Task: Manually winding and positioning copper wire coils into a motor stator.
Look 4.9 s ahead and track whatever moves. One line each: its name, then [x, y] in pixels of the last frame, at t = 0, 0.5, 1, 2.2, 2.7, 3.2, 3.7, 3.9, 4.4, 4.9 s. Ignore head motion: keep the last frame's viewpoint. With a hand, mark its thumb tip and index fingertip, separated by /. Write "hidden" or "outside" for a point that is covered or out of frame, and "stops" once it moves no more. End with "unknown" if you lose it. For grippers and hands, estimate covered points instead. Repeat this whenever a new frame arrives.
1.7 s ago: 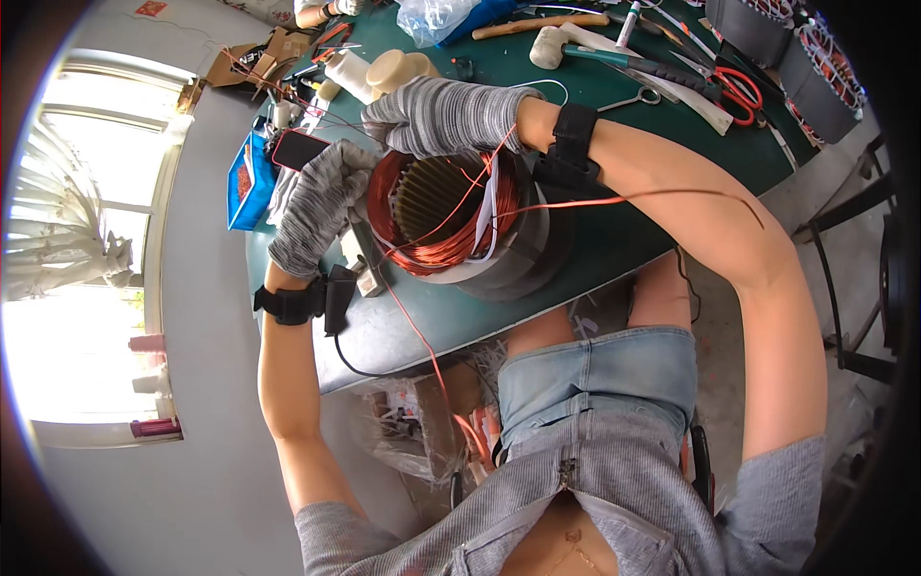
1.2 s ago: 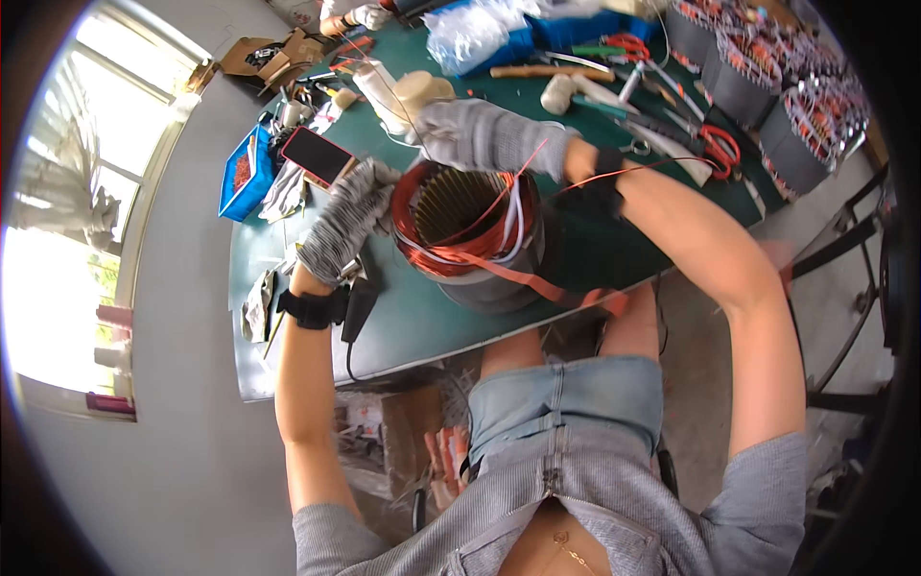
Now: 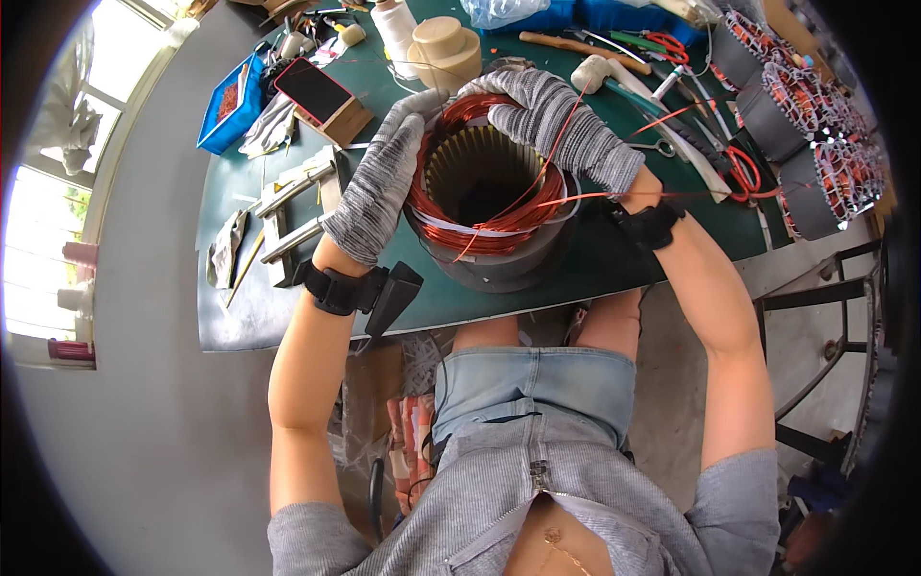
motor stator with copper coils: [486, 194] [480, 199] [482, 197] [488, 190] [494, 194] [509, 196] [506, 192] [502, 201] [496, 196] [495, 198]
left hand: [417, 112]/[447, 98] outside [441, 128]/[452, 93] [447, 90]/[456, 92] [449, 95]/[465, 87] [450, 95]/[464, 89] [451, 96]/[461, 88] [460, 89]/[469, 79] [473, 100]/[488, 88] [431, 93]/[442, 82]
right hand: [490, 112]/[475, 86] outside [607, 156]/[596, 157] [513, 112]/[493, 78] [514, 82]/[502, 85] [537, 81]/[533, 93] [557, 83]/[553, 92] [552, 88]/[549, 96] [576, 99]/[575, 104] [486, 84]/[480, 73]

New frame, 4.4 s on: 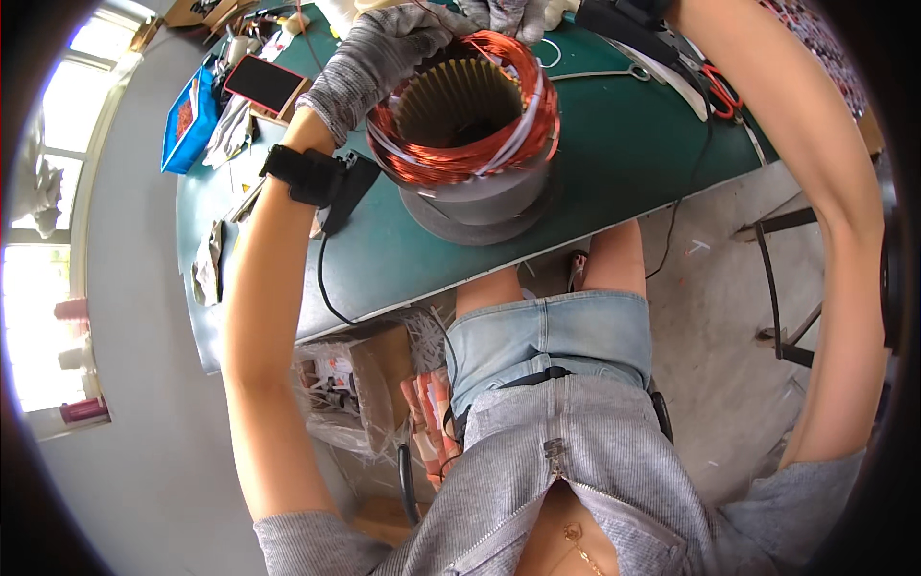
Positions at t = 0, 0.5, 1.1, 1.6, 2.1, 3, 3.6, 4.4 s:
motor stator with copper coils: [465, 127] [461, 129] [470, 121] [467, 126] [465, 125] [461, 124] [494, 120] [478, 118]
left hand: [426, 48]/[439, 35] [381, 51]/[390, 39] [377, 73]/[390, 59] [378, 72]/[386, 56] [386, 82]/[393, 67] [395, 65]/[406, 48] [513, 199]/[502, 162] [477, 175]/[462, 124]
right hand: [534, 22]/[534, 28] [436, 25]/[428, 17] [488, 37]/[471, 20] [397, 16]/[392, 24] outside outside/[459, 0] [569, 100]/[552, 66] [535, 40]/[510, 26]

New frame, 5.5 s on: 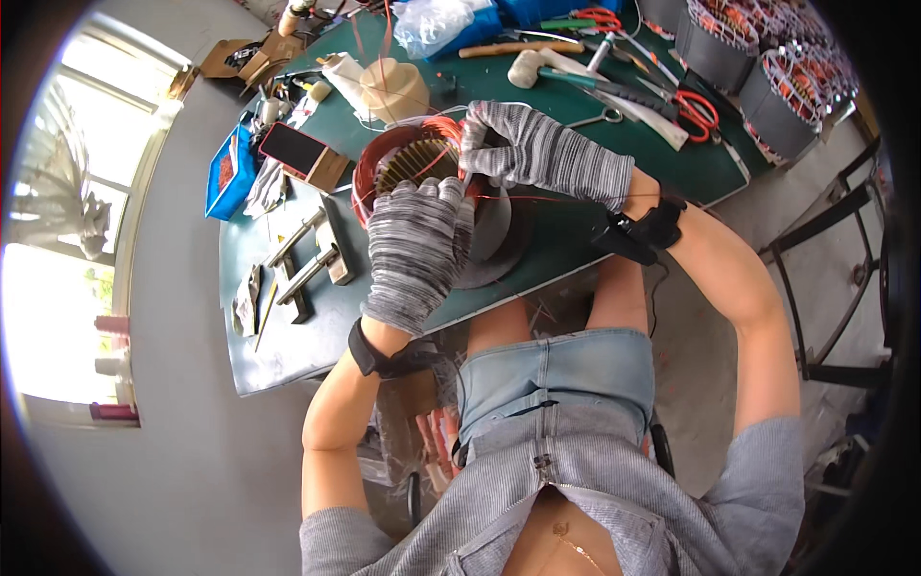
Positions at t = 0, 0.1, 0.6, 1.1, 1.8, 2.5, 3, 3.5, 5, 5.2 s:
motor stator with copper coils: [429, 180] [426, 180] [436, 199] [441, 191] [445, 181] [447, 197] stops
left hand: [464, 205]/[449, 193] [468, 200]/[453, 187] [373, 90]/[385, 81] [339, 193]/[366, 170] [441, 260]/[405, 243] [346, 196]/[344, 156] [344, 221]/[376, 223] [178, 335]/[157, 328] [547, 184]/[535, 181] [572, 177]/[554, 174]
right hand: [471, 160]/[473, 147] [481, 149]/[467, 133] [435, 130]/[417, 88] [604, 273]/[559, 235] outside [452, 105]/[452, 116] [510, 69]/[510, 87] outside [482, 8]/[484, 10] [491, 8]/[490, 10]

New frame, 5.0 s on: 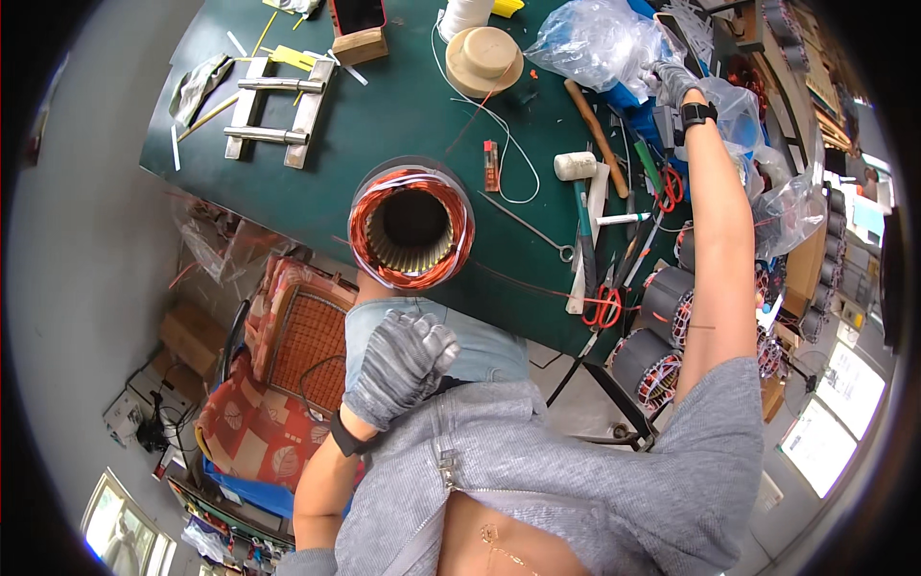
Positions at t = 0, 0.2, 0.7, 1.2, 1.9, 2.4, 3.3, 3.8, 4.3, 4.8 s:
white insulating sleeve: hidden hidden hidden [539, 173] [675, 187] [561, 201] [726, 140] [757, 166] [706, 139] [643, 167]
white insulating sleeve: hidden hidden hidden [548, 182] [743, 187] [611, 225] [793, 192] [814, 242] [777, 211] [666, 209]
clear plastic bag of white sleeves: [593, 46] [596, 45] [596, 41] [612, 45] stops
left hand: [451, 350]/[449, 342] [460, 366]/[456, 357] [455, 380]/[454, 372] [370, 293]/[381, 251] [553, 221]/[547, 227] [521, 180]/[545, 159] [549, 197]/[567, 160] [598, 198]/[588, 164] [587, 212]/[585, 185] [484, 214]/[500, 223]
right hand: [643, 65]/[640, 66] [646, 75]/[644, 73] [656, 55]/[660, 53] [570, 193]/[566, 189] [684, 225]/[669, 202] [547, 319]/[521, 284] [675, 189]/[668, 159] [731, 219]/[706, 174] [671, 191]/[660, 162] [562, 213]/[558, 194]

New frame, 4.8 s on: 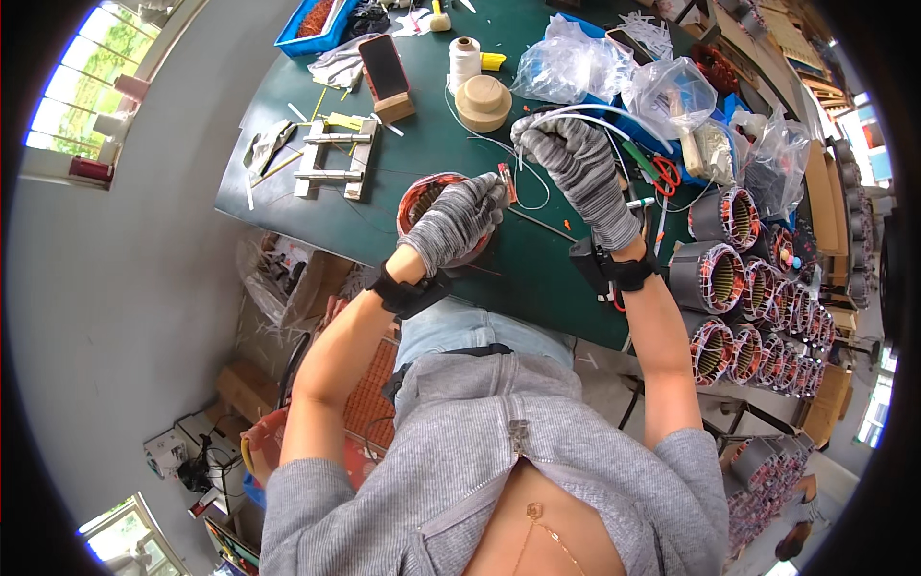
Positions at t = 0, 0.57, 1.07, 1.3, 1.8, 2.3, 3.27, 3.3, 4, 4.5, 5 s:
white insulating sleeve: [576, 109] [485, 156] [481, 149] [488, 139] [468, 163] [479, 171] stops
white insulating sleeve: [593, 121] [506, 173] [501, 169] [507, 157] [498, 161] [518, 164] [549, 77] [550, 66] [513, 37] [508, 41] [469, 106]
left hand: [492, 187]/[506, 193] [471, 233]/[482, 221] [437, 194]/[444, 174] [467, 217]/[469, 218] [471, 126]/[474, 108] [444, 87]/[447, 80] [473, 88]/[478, 97] [475, 84]/[480, 94] [491, 75]/[492, 84] [477, 130]/[476, 128] [455, 165]/[453, 151]
right hand: [526, 145]/[521, 135] [478, 203]/[479, 196] [474, 200]/[477, 197] [477, 190]/[482, 186] [472, 194]/[477, 191] [491, 201]/[494, 195] [555, 89]/[547, 85] [551, 84]/[543, 80] [515, 50]/[507, 51] [501, 71]/[503, 67] [459, 149]/[463, 148]

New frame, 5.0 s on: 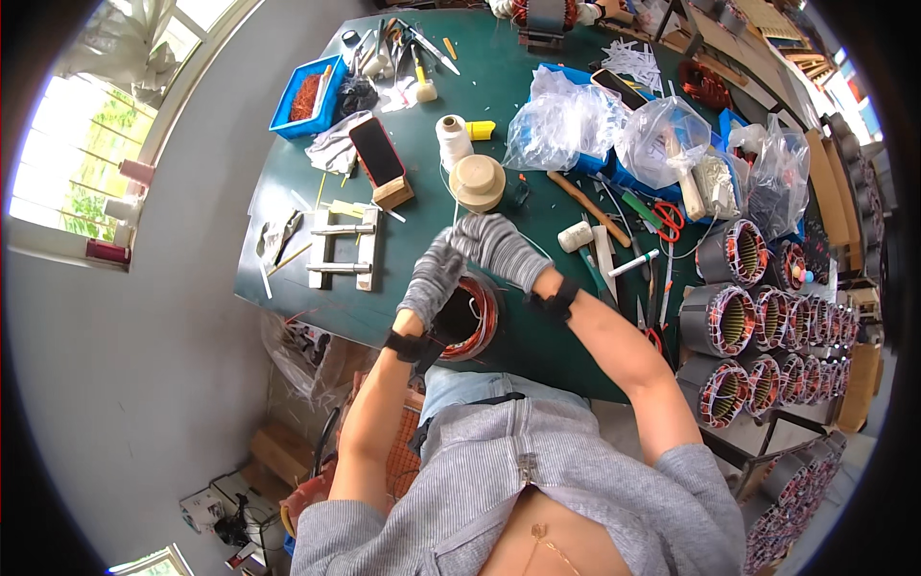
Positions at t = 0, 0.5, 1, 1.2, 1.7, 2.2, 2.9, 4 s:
white insulating sleeve: [456, 213] [470, 227] stops
white insulating sleeve: hidden hidden hidden hidden hidden [587, 140] [494, 389] [417, 277]
clear plastic bag of white sleeves: [561, 125] [561, 125] [568, 143] [568, 140] [570, 140] [559, 126] [553, 134] [553, 134]
left hand: [456, 255]/[453, 240] [443, 268]/[436, 244] [458, 346]/[467, 327] [459, 351]/[468, 333] [460, 352]/[467, 335] [461, 348]/[467, 332] [485, 393]/[484, 383] [423, 293]/[423, 281]
right hand: [457, 244]/[460, 241] [515, 178]/[511, 175] [563, 142]/[570, 150] [559, 141]/[567, 147] [565, 141]/[570, 140] [583, 125]/[581, 127] [506, 397]/[507, 388] [425, 305]/[421, 306]

